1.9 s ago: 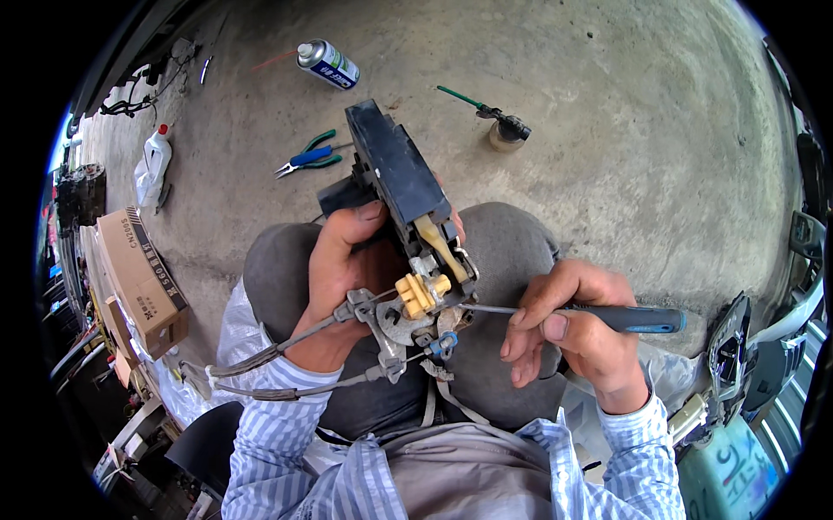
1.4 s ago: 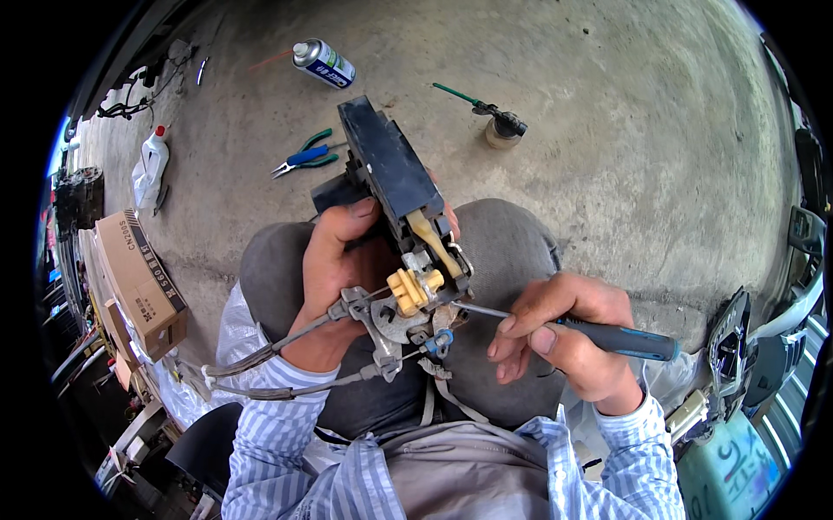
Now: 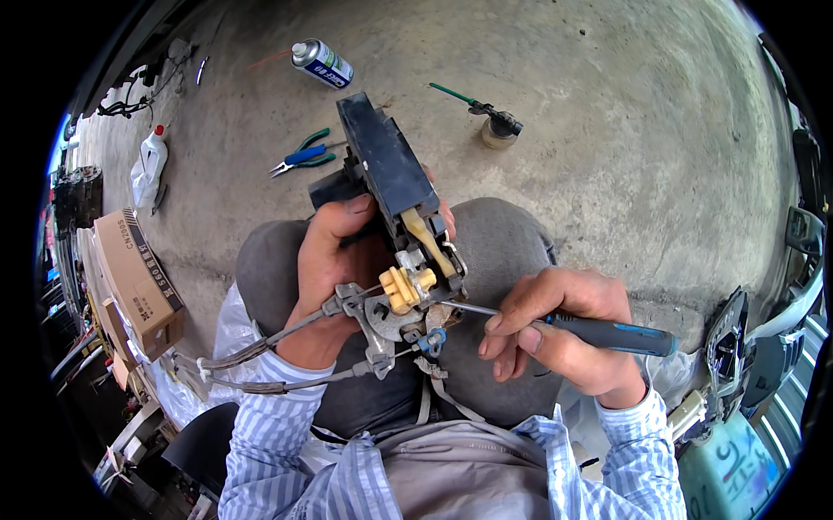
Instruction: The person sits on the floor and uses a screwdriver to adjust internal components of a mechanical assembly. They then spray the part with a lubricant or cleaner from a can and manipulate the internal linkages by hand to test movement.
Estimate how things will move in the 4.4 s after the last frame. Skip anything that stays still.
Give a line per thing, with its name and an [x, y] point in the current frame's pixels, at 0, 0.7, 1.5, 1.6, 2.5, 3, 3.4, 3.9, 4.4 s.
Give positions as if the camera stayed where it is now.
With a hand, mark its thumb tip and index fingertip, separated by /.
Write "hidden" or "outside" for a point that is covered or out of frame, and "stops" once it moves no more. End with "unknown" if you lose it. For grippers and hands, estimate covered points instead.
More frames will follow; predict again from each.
black car door latch assembly with cables: [396, 225] [402, 226] [397, 226] [397, 227] [409, 226] [410, 222] [412, 221] [408, 223] [406, 227]
black and blue bent-tip screwdriver: [579, 329] [587, 327] [587, 315] [587, 315] [584, 309] [584, 318] [570, 351] [562, 363] [561, 366]
right hand: [532, 328]/[505, 330] [546, 331]/[523, 330] [534, 321]/[510, 315] [532, 317]/[508, 314] [535, 313]/[507, 313] [541, 318]/[515, 316] [525, 342]/[511, 334] [516, 357]/[505, 349] [516, 359]/[505, 355]

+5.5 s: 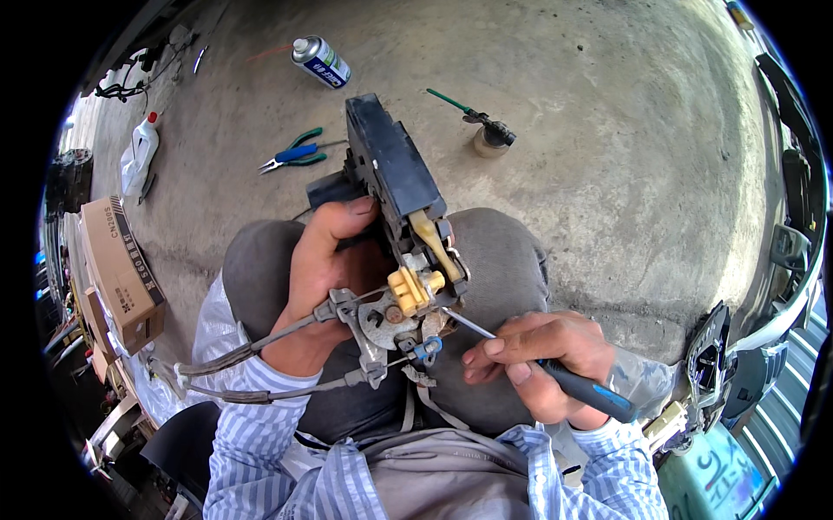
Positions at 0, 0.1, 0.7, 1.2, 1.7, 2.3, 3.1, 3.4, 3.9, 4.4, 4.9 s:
black car door latch assembly with cables: [402, 225] [400, 224] [397, 218] [389, 222] [381, 212] [368, 205] [381, 216] [386, 218] [378, 214] [387, 229] [392, 226]
black and blue bent-tip screwdriver: [552, 369] [541, 380] [565, 366] [544, 387] [553, 372] [526, 396] [498, 443] [494, 447] [520, 443] [497, 340] [471, 332]
left hand: [348, 196]/[430, 193] [347, 194]/[429, 192] [353, 194]/[430, 183] [351, 193]/[428, 177] [344, 188]/[422, 173] [342, 187]/[418, 175] [346, 192]/[421, 176] [352, 195]/[424, 178] [343, 190]/[418, 177] [348, 199]/[425, 179] [348, 199]/[428, 182]
right hand: [504, 360]/[495, 353] [501, 362]/[492, 354] [513, 363]/[506, 354] [499, 372]/[491, 350] [507, 374]/[486, 361] [483, 372]/[479, 359] [470, 403]/[469, 378] [467, 409]/[466, 385] [479, 411]/[479, 385] [432, 366]/[479, 288] [428, 365]/[466, 269]

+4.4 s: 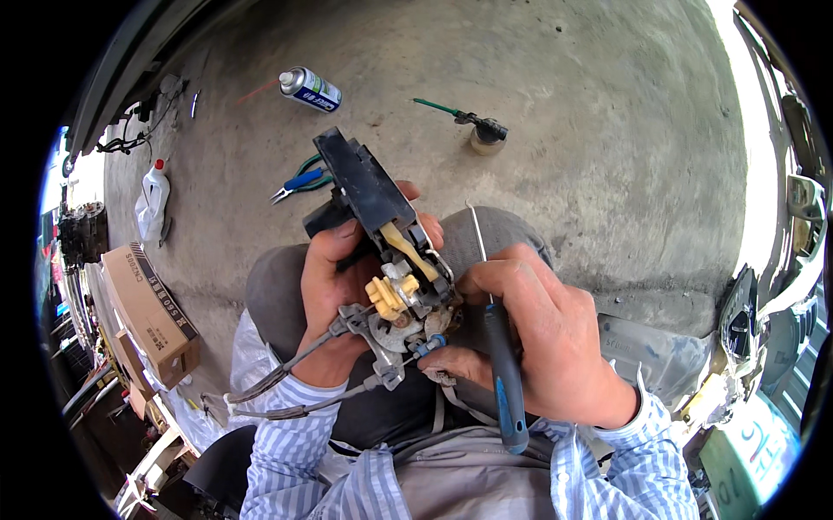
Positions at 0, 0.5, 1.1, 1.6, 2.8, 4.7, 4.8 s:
black car door latch assembly with cables: [380, 240] [384, 237] [399, 219] [405, 216] [414, 217] [419, 231] [421, 229]
black and blue bent-tip screwdriver: [497, 331] [472, 327] [501, 311] [540, 407] [537, 377] [570, 358] [579, 347]
left hand: [342, 219]/[413, 188] [341, 218]/[414, 191] [352, 203]/[420, 189] [356, 203]/[423, 194] [366, 208]/[426, 200] [367, 219]/[425, 207] [368, 218]/[426, 206]
right hand: [438, 363]/[473, 284] [436, 363]/[458, 267] [457, 342]/[473, 263] [487, 404]/[492, 361] [463, 357]/[476, 360] [515, 331]/[504, 355] [525, 323]/[504, 349]

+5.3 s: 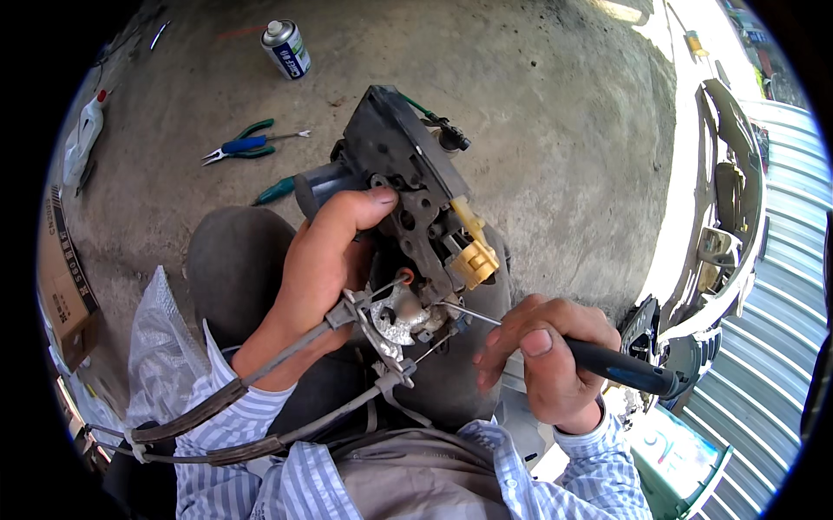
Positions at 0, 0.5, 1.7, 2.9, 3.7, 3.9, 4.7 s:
black car door latch assembly with cables: [416, 216] [416, 216] [405, 207] [112, 185] [100, 149] [133, 109] [152, 101]
black and blue bent-tip screwdriver: [577, 351] [572, 376] [589, 370] [332, 171] [293, 197] stops
blue and white spray can with red straw: [286, 49] [286, 49] [286, 49] [286, 49] [290, 59] [227, 91] [213, 152]
left hand: [376, 191]/[424, 197] [371, 189]/[422, 192] [356, 184]/[416, 191] [89, 183]/[116, 160] [85, 152]/[103, 130] [114, 111]/[131, 100] [135, 95]/[146, 94]
right hand: [518, 333]/[497, 346] [514, 340]/[500, 358] [563, 361]/[527, 365] [369, 171]/[356, 155] [282, 57]/[326, 0] [230, 120]/[207, 29] [221, 184]/[167, 143]

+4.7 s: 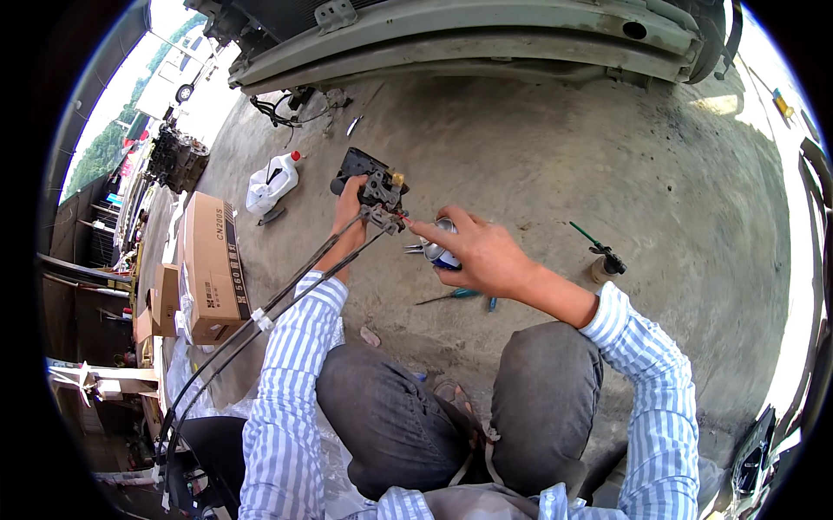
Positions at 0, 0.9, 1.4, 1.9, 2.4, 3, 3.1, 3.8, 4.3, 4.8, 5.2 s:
black car door latch assembly with cables: [375, 187] [374, 186] [383, 185] [396, 183] [403, 186] [406, 187] [402, 185] [406, 186] [405, 188] [402, 186] [392, 186]
blue and white spray can with red straw: [446, 246] [450, 244] [455, 241] [461, 228] [461, 226] [459, 234] [460, 235] [470, 226] [457, 238] [461, 240] [468, 237]
left hand: [360, 176]/[368, 179] [361, 174]/[372, 178] [368, 174]/[378, 178] [387, 172]/[391, 177] [396, 174]/[397, 178] [401, 176]/[399, 180] [398, 175]/[397, 179] [401, 173]/[400, 177] [399, 173]/[397, 177] [392, 172]/[392, 176] [378, 169]/[385, 174]
right hand: [448, 269]/[416, 227] [455, 268]/[423, 223] [461, 266]/[429, 218] [464, 253]/[438, 203] [464, 250]/[440, 201] [464, 260]/[437, 209] [465, 260]/[440, 208] [472, 253]/[452, 201] [465, 264]/[438, 215] [466, 266]/[436, 218] [471, 262]/[450, 205]

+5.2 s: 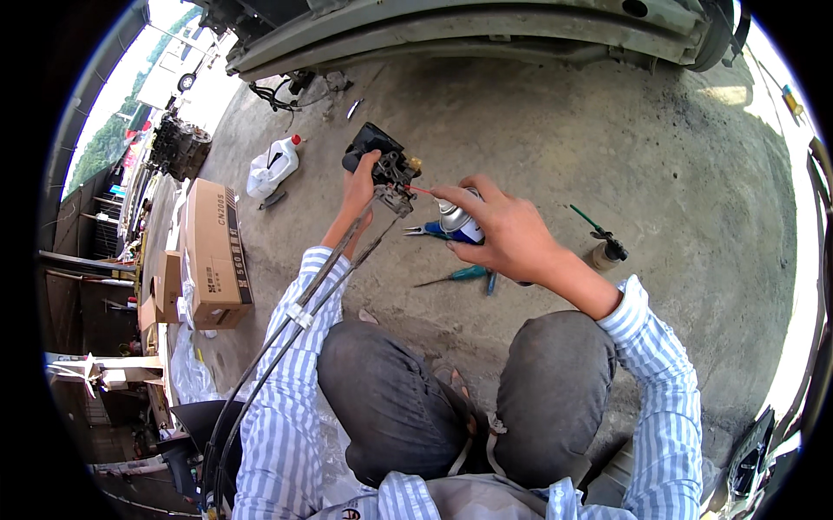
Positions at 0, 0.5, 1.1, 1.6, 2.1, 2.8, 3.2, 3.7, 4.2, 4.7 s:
black car door latch assembly with cables: [387, 166] [380, 146] [416, 133] [434, 143] [447, 158] [457, 159] [455, 154] [464, 158] [452, 157] [454, 160]
blue and white spray can with red straw: [461, 217] [536, 244] [536, 260] hidden hidden hidden hidden hidden hidden hidden
left hand: [372, 150]/[380, 154] [356, 134]/[380, 132] [384, 115]/[426, 115] [398, 121]/[447, 128] [411, 131]/[462, 142] [421, 133]/[465, 144] [424, 131]/[467, 144] [432, 137]/[466, 146] [423, 138]/[465, 151] [430, 145]/[469, 153]
right hand: [464, 243]/[441, 184] [530, 259]/[536, 213] [439, 219]/[460, 173] [453, 232]/[474, 196] [454, 259]/[477, 210] [466, 247]/[487, 209] [465, 245]/[489, 215] [456, 253]/[497, 219] [461, 250]/[488, 221] [451, 247]/[482, 215]

